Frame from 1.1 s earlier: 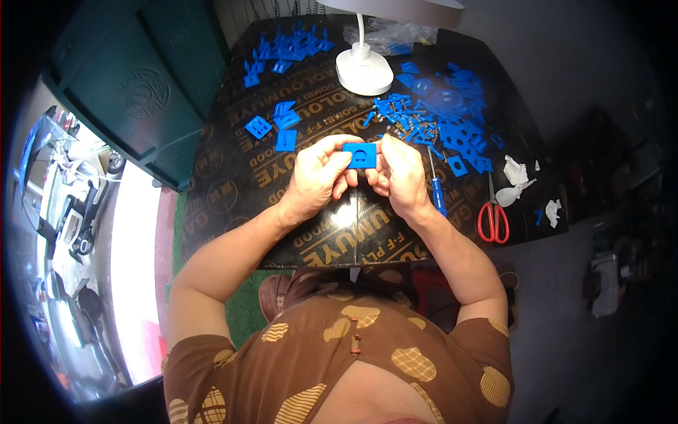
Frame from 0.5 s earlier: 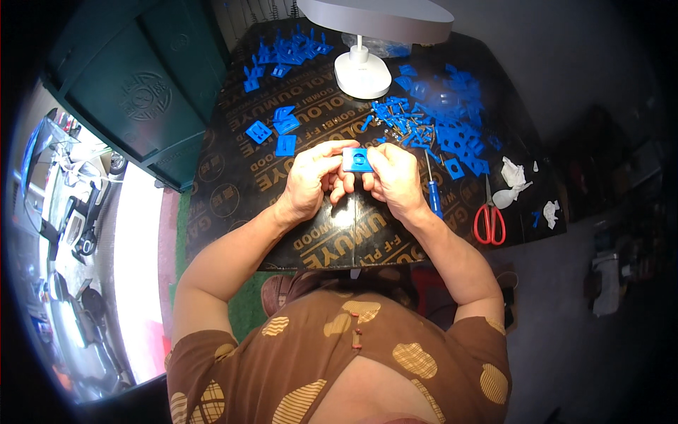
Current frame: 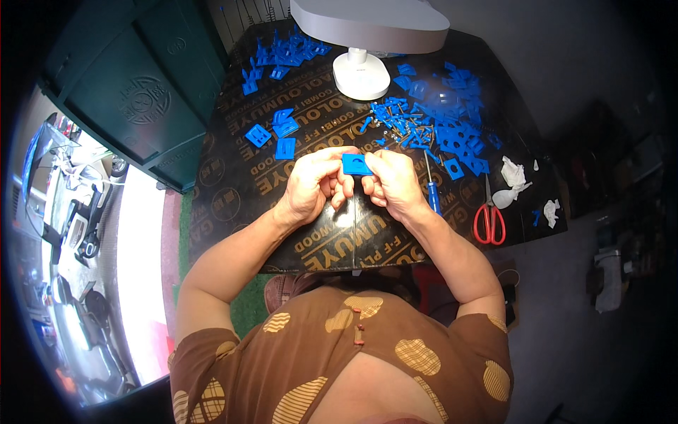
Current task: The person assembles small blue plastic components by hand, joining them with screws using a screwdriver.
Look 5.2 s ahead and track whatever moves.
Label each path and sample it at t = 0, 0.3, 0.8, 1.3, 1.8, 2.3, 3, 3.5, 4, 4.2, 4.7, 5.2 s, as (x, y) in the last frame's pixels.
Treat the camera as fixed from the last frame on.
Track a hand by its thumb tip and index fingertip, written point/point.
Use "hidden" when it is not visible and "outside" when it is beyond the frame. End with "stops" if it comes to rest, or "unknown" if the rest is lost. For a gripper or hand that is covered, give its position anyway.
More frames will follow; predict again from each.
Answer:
left hand: (335, 157)/(356, 152) (345, 163)/(353, 154) (343, 166)/(351, 156) (341, 159)/(349, 156) (338, 155)/(347, 150) (340, 161)/(341, 158) (342, 165)/(344, 162) (342, 164)/(342, 157) (336, 152)/(347, 157) (335, 153)/(341, 151) (337, 158)/(339, 146) (342, 159)/(349, 155)
right hand: (370, 154)/(368, 173) (368, 154)/(364, 168) (366, 157)/(363, 170) (364, 156)/(361, 167) (366, 156)/(362, 165) (363, 156)/(360, 164) (369, 151)/(365, 168) (365, 153)/(361, 161) (364, 162)/(354, 153) (359, 163)/(353, 150) (350, 161)/(360, 164) (353, 163)/(364, 159)

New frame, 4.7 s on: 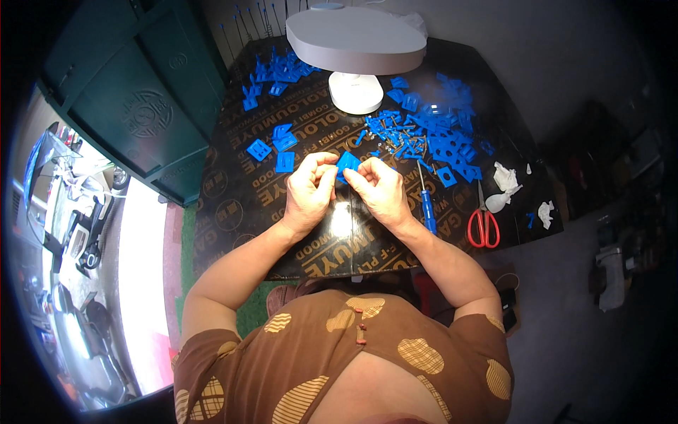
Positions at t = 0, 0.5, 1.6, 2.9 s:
left hand: (334, 170)/(335, 159) (339, 171)/(345, 168) (337, 170)/(343, 172) (346, 191)/(346, 173)
right hand: (346, 173)/(356, 176) (349, 175)/(360, 170) (343, 187)/(359, 182) (340, 191)/(345, 183)

